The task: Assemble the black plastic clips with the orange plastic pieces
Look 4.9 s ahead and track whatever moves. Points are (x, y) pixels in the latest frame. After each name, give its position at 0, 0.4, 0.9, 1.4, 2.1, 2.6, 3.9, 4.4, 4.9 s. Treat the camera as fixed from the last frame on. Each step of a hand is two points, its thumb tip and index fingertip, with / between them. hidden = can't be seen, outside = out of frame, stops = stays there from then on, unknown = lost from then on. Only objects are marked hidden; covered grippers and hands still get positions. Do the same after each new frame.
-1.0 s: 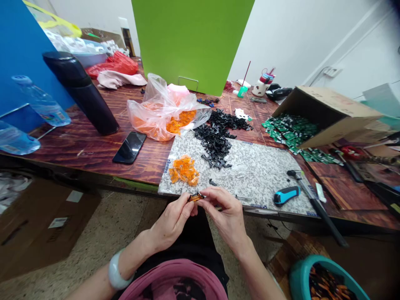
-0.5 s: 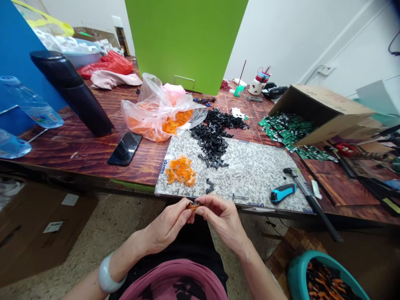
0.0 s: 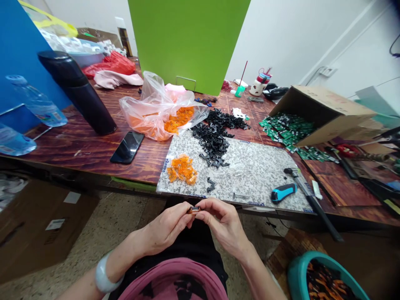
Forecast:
small mallet with black handle: (313, 203) (313, 203) (313, 203) (313, 203) (314, 197) hidden (227, 228) (227, 227) (290, 195)
black and orange plastic clip: (194, 210) (194, 213) (192, 212) (195, 212) (187, 196) (185, 196) (184, 197) (185, 198) (189, 204)
left hand: (190, 215)/(190, 227) (189, 217)/(189, 229) (189, 218)/(193, 220) (191, 218)/(193, 228) (185, 198)/(188, 202) (186, 199)/(187, 203) (185, 200)/(185, 206) (185, 200)/(185, 205) (187, 208)/(192, 209)
right hand: (197, 214)/(194, 212) (199, 216)/(195, 217) (199, 213)/(197, 211) (199, 213)/(195, 216) (301, 186)/(303, 185) unknown

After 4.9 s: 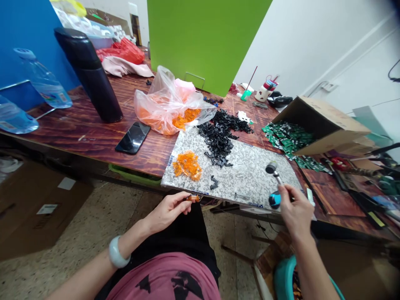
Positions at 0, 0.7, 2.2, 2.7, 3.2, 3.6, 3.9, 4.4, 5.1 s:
small mallet with black handle: (290, 198) (297, 198) (313, 206) (309, 205) stops
black and orange plastic clip: (194, 198) (193, 193) (193, 200) (199, 208) (206, 228) (205, 226) (204, 212) (203, 217) (197, 215)
left hand: (192, 202)/(196, 204) (193, 197)/(195, 201) (188, 203)/(194, 204) (192, 212)/(200, 209) (201, 230)/(206, 232) (199, 227)/(209, 225) (197, 220)/(205, 215) (196, 225)/(204, 219) (193, 222)/(198, 219)
right hand: (280, 188)/(279, 187) (291, 188)/(285, 189) (296, 186)/(297, 189) (252, 194)/(250, 184) (211, 233)/(209, 231) (211, 232)/(209, 225) (206, 220)/(204, 207) (204, 223)/(203, 209) (203, 214)/(197, 207)

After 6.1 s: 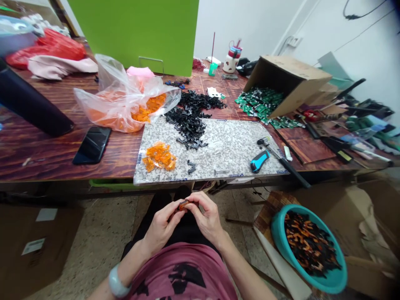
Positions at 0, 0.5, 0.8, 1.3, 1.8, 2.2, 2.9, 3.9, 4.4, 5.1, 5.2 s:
black plastic clip: (191, 167) (191, 167) (191, 167) (185, 165) (175, 194) (175, 194) (172, 184) (174, 186) (172, 188) (172, 196) (174, 197)
left hand: (182, 212)/(186, 201) (173, 210)/(178, 206) (180, 206)/(186, 202) (172, 205)/(179, 203) (172, 195)/(180, 196) (170, 195)/(178, 196) (165, 191)/(176, 193) (168, 193)/(179, 191) (166, 192)/(174, 201) (170, 198)/(174, 209) (171, 201)/(174, 213)
right hand: (190, 203)/(187, 203) (309, 221)/(311, 217) (221, 181)/(219, 176) (190, 171)/(187, 171) (187, 180)/(183, 182) (212, 136)/(210, 135) (176, 192)/(173, 194) (174, 199)/(169, 205) (172, 201)/(168, 202) (176, 200)/(177, 194) (177, 202)/(176, 197)

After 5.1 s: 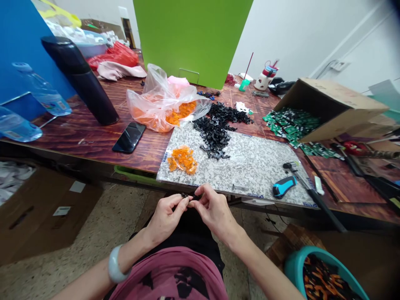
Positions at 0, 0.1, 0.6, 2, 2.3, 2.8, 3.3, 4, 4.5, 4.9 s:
black plastic clip: (189, 198) (191, 200) (189, 208) (192, 194) (190, 196) (189, 201) (182, 186) (187, 189) (191, 190) (192, 191)
orange plastic piece: hidden hidden hidden hidden hidden hidden (195, 165) (207, 171) (209, 179) (208, 181)
left hand: (189, 200)/(190, 212) (189, 203)/(189, 215) (189, 204)/(190, 216) (187, 197)/(192, 197) (188, 200)/(191, 208) (186, 204)/(187, 218) (179, 183)/(182, 194) (184, 188)/(186, 197) (189, 191)/(190, 199) (189, 191)/(192, 200)
right hand: (194, 203)/(195, 198) (194, 205)/(194, 200) (190, 211)/(196, 204) (196, 197)/(196, 197) (195, 196)/(191, 198) (194, 202)/(192, 211) (196, 161)/(194, 162) (208, 166)/(208, 168) (215, 176)/(213, 174) (211, 180)/(210, 181)

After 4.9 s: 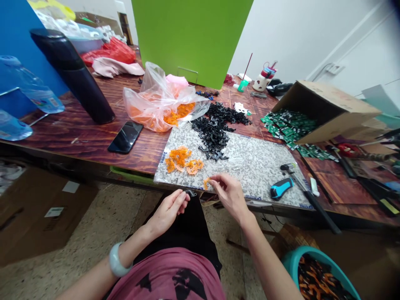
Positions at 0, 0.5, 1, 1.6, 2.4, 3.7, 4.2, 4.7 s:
black plastic clip: (190, 193) (192, 196) (192, 198) (195, 209) (197, 210) hidden hidden hidden
orange plastic piece: (206, 183) (194, 195) (193, 197) (195, 212) (197, 212) hidden hidden hidden
black plastic clip: hidden hidden hidden hidden hidden (208, 153) (200, 177) (191, 194)
left hand: (188, 193)/(190, 202) (192, 201)/(193, 211) (191, 202)/(191, 214) (191, 214)/(190, 226) (192, 214)/(199, 211) (187, 216)/(193, 216) (191, 189)/(199, 194) (196, 195)/(198, 205)
right hand: (210, 182)/(208, 183) (201, 199)/(197, 196) (200, 202)/(197, 199) (198, 213)/(197, 216) (200, 215)/(199, 210) (205, 155)/(209, 155) (206, 181)/(203, 178) (242, 148)/(240, 149)

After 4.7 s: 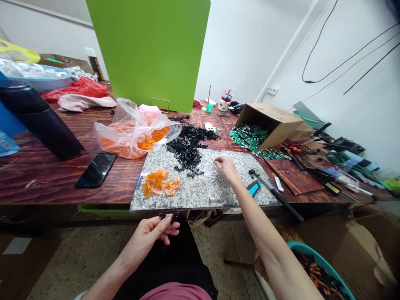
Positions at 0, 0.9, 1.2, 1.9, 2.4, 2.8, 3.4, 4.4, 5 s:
black plastic clip: (169, 217) (166, 210) (166, 210) (163, 209) (163, 208) (163, 213) (162, 227) (168, 227) (165, 227)
left hand: (173, 217)/(177, 226) (163, 215)/(172, 214) (163, 213)/(174, 210) (161, 210)/(171, 211) (160, 212)/(165, 226) (161, 216)/(167, 227) (163, 232)/(161, 254) (165, 225)/(172, 232) (165, 225)/(169, 238)
right hand: (214, 163)/(212, 164) (169, 220)/(166, 225) (168, 221)/(165, 228) (164, 220)/(162, 229) (163, 220)/(162, 226) (167, 218)/(171, 221) (165, 234)/(174, 230) (173, 231)/(172, 224) (172, 228)/(170, 225)

